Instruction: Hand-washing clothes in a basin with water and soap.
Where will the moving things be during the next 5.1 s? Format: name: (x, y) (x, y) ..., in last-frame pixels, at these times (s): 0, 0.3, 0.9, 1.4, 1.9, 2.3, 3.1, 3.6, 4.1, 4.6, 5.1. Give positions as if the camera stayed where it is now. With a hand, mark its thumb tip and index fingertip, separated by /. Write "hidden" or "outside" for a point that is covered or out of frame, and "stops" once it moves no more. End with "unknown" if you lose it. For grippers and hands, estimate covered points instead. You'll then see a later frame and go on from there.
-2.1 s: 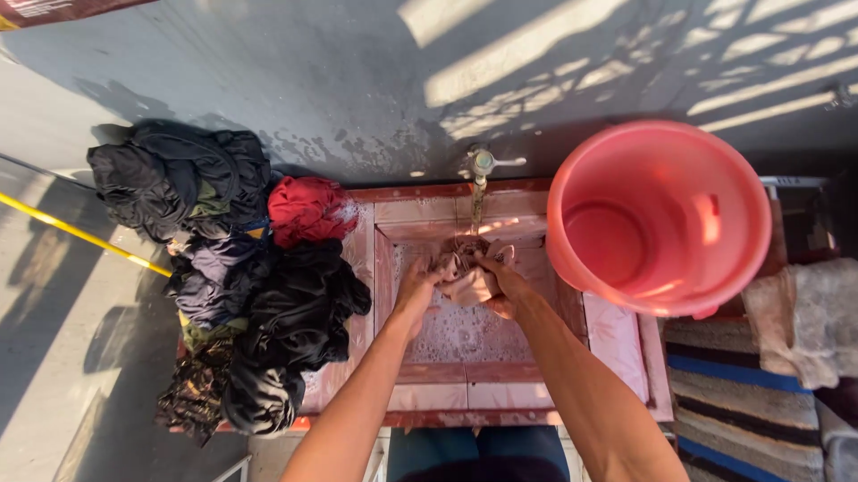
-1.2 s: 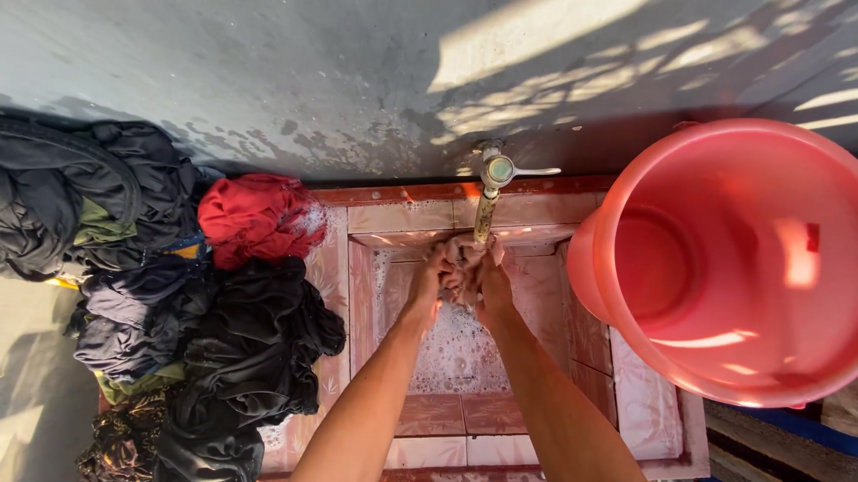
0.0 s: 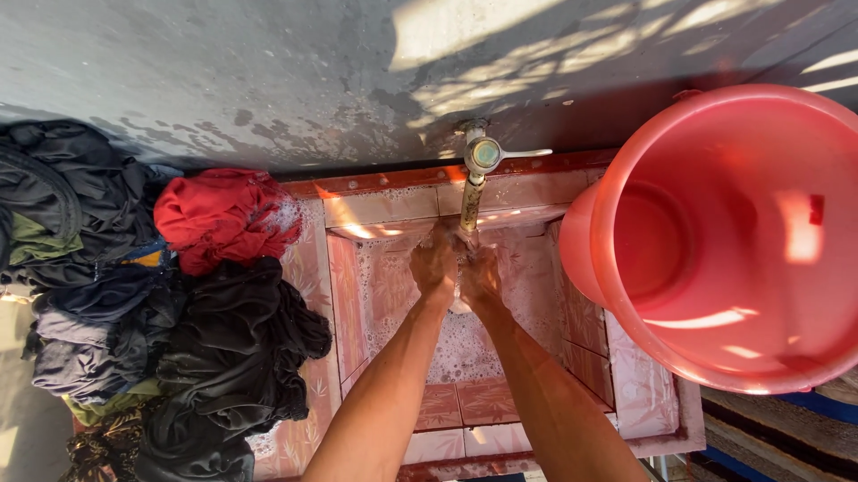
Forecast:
pale pink patterned garment: (457, 274) (458, 283) (452, 283) (460, 277) (450, 256) (445, 261) (449, 282) (447, 274) (407, 267) (236, 287) (190, 280)
left hand: (438, 225)/(445, 253) (440, 237)/(456, 253) (444, 219)/(462, 229) (440, 227)/(459, 239) (415, 233)/(436, 233) (417, 254)/(426, 231) (439, 236)/(444, 265) (433, 232)/(410, 228) (421, 268)/(398, 230) (248, 276)/(223, 236) (302, 221)/(266, 169)
right hand: (467, 244)/(463, 255) (460, 249)/(463, 265) (458, 232)/(470, 226) (458, 238)/(464, 232) (480, 230)/(480, 220) (466, 245)/(464, 236) (457, 244)/(459, 247) (467, 240)/(482, 226) (436, 272)/(430, 237) (429, 279)/(426, 260) (569, 297)/(578, 291)

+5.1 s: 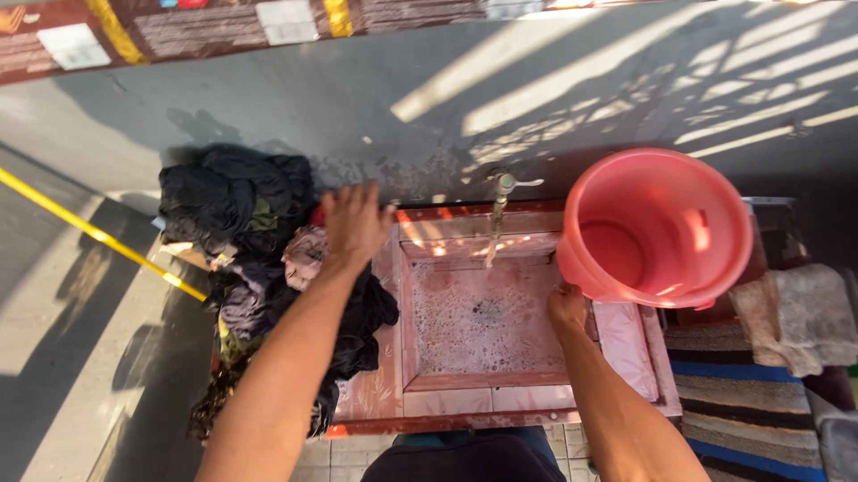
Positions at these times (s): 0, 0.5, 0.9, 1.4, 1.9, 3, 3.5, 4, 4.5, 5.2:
pink plastic bucket: (654, 229) (637, 229) (574, 242) (584, 250) (560, 261) (495, 292) (492, 292) (487, 299) (502, 296) (496, 295)
left hand: (393, 209)/(375, 182) (559, 269)/(593, 256) (518, 286)/(539, 271) (542, 281)/(562, 265) (527, 293)/(525, 268) (437, 286)/(438, 274) (435, 288)/(436, 279) (432, 295)/(429, 278) (447, 298)/(444, 285) (445, 287)/(432, 272)
right hand: (559, 288)/(566, 286) (661, 302)/(708, 312) (661, 241)/(681, 215) (678, 213)/(665, 211) (626, 221)/(618, 219) (560, 272)/(557, 266) (557, 269)/(553, 262) (554, 284)/(554, 280) (561, 271)/(560, 264) (495, 212)/(496, 204)

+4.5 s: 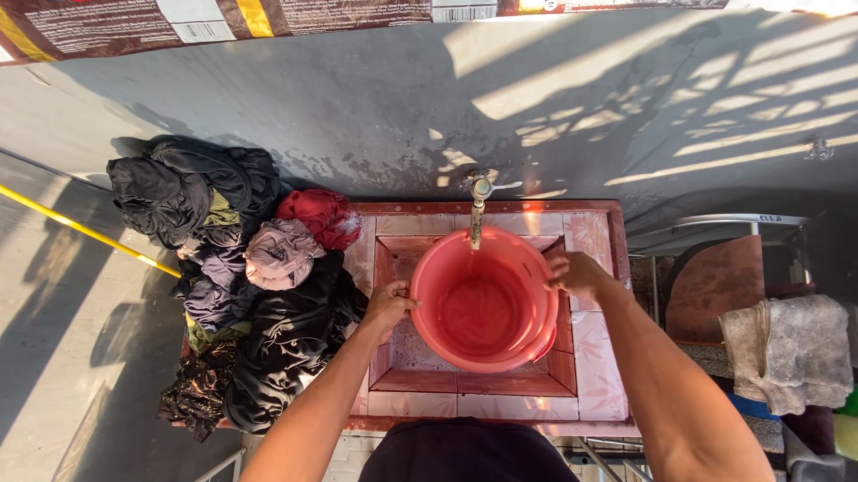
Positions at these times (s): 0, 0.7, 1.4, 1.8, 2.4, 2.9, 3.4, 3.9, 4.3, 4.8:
pink plastic bucket: (484, 299) (475, 299) (477, 302) (473, 300) (469, 308) (467, 305) stops
left hand: (420, 302)/(419, 287) (417, 292)/(407, 273) (417, 276)/(412, 262) (420, 265)/(414, 244) (412, 302)/(434, 272) (428, 343)/(430, 300) (422, 357)/(427, 306) (418, 353)/(426, 301) (420, 355)/(406, 284) (363, 337)/(354, 303)
right hand: (545, 285)/(545, 275) (479, 216)/(481, 207) (477, 218)/(476, 211) (487, 239)/(488, 222) (500, 269)/(497, 261) (513, 305)/(498, 291) (518, 315)/(510, 300) (520, 331)/(509, 300) (513, 328)/(505, 293) (502, 318)/(485, 294)

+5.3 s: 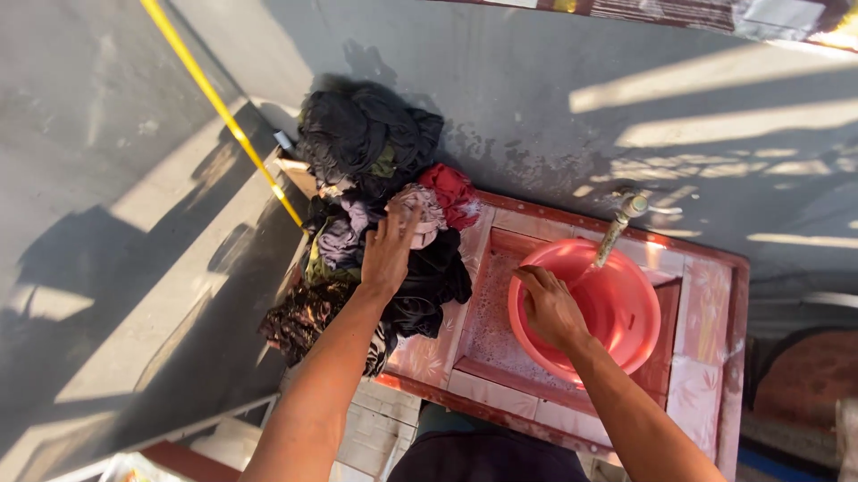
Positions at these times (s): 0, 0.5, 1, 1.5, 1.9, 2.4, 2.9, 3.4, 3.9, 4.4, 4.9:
pale pink patterned garment: (418, 216) (531, 241) (580, 291) (551, 318) (547, 322) (553, 332) (566, 307) (614, 256) (547, 324) (539, 321) (558, 334)
left hand: (394, 251)/(417, 208) (518, 204)/(515, 202) (568, 291)/(551, 286) (537, 317)/(548, 291) (540, 326)/(544, 297) (528, 328)/(531, 312) (579, 330)/(571, 267) (589, 314)/(586, 299) (533, 318)/(540, 294) (537, 328)/(542, 310) (544, 342)/(555, 294)
right hand: (528, 295)/(517, 270) (513, 271)/(551, 231) (595, 317)/(631, 283) (591, 339)/(574, 316) (564, 358)/(554, 341) (528, 316)/(530, 303) (585, 301)/(583, 280) (764, 235)/(722, 189) (579, 328)/(567, 309) (556, 345)/(569, 309) (566, 332)/(564, 326)

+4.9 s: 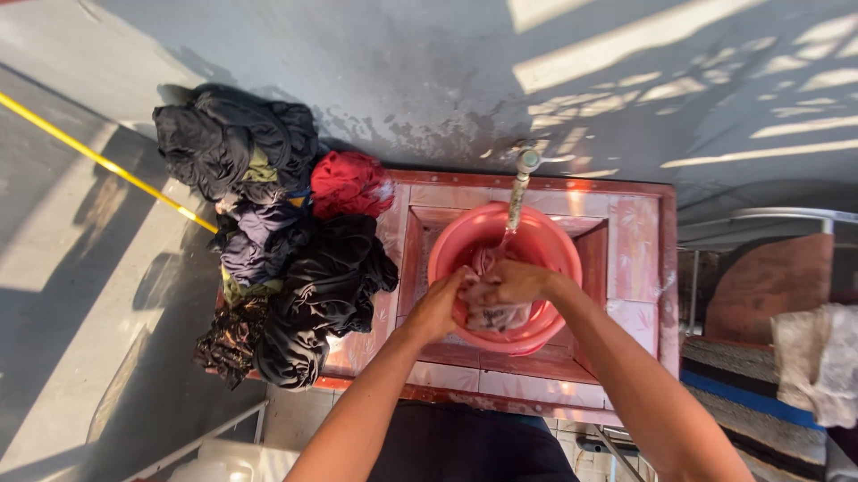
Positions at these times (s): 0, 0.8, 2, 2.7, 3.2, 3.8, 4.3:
pale pink patterned garment: (492, 300) (532, 261) (503, 281) (497, 288) (493, 281) (494, 290) (492, 271)
pink plastic bucket: (504, 278) (518, 318) (514, 277) (512, 278) (510, 298) (505, 297) (499, 282)
left hand: (465, 319)/(468, 266) (461, 229)/(469, 217) (475, 305)/(480, 252) (464, 307)/(465, 260) (477, 322)/(461, 255) (467, 310)/(458, 268) (448, 321)/(452, 286)
right hand: (483, 305)/(485, 296) (610, 260)/(581, 246) (484, 321)/(477, 274) (494, 307)/(474, 281) (505, 278)/(497, 258) (502, 285)/(483, 266) (472, 322)/(471, 289)

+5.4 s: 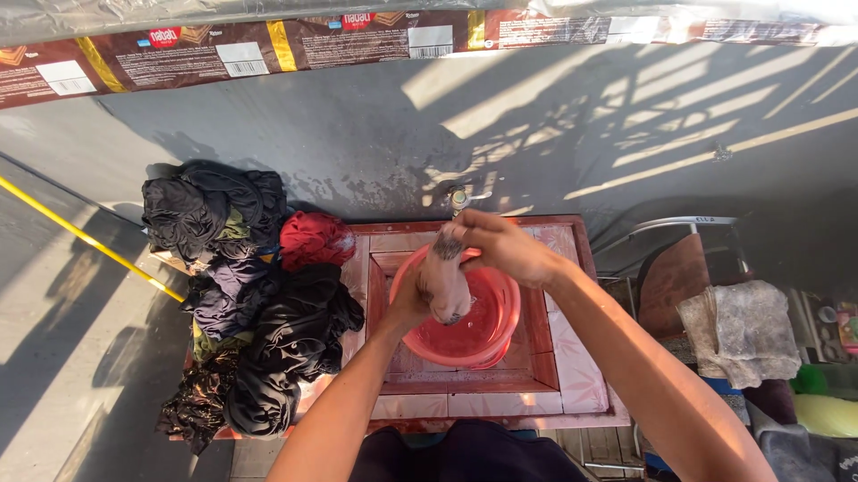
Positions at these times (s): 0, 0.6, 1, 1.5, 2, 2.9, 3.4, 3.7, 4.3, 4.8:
pale pink patterned garment: (446, 272) (464, 275) (458, 255) (480, 251) (486, 295) (443, 275) (446, 270) (447, 269) (452, 258) (462, 266)
left hand: (456, 297)/(450, 263) (454, 264)/(456, 243) (456, 254)/(445, 239) (428, 285)/(443, 247) (454, 285)/(481, 248) (428, 286)/(428, 272) (439, 293)/(436, 285) (445, 299)/(438, 275) (444, 273)/(441, 271) (457, 286)/(458, 269)
right hand: (452, 234)/(442, 245) (492, 261)/(488, 244) (501, 234)/(441, 242) (472, 261)/(465, 269) (466, 311)/(480, 311) (444, 284)/(452, 272) (452, 281)/(450, 257) (450, 274)/(448, 256) (459, 264)/(458, 250) (473, 268)/(466, 248)

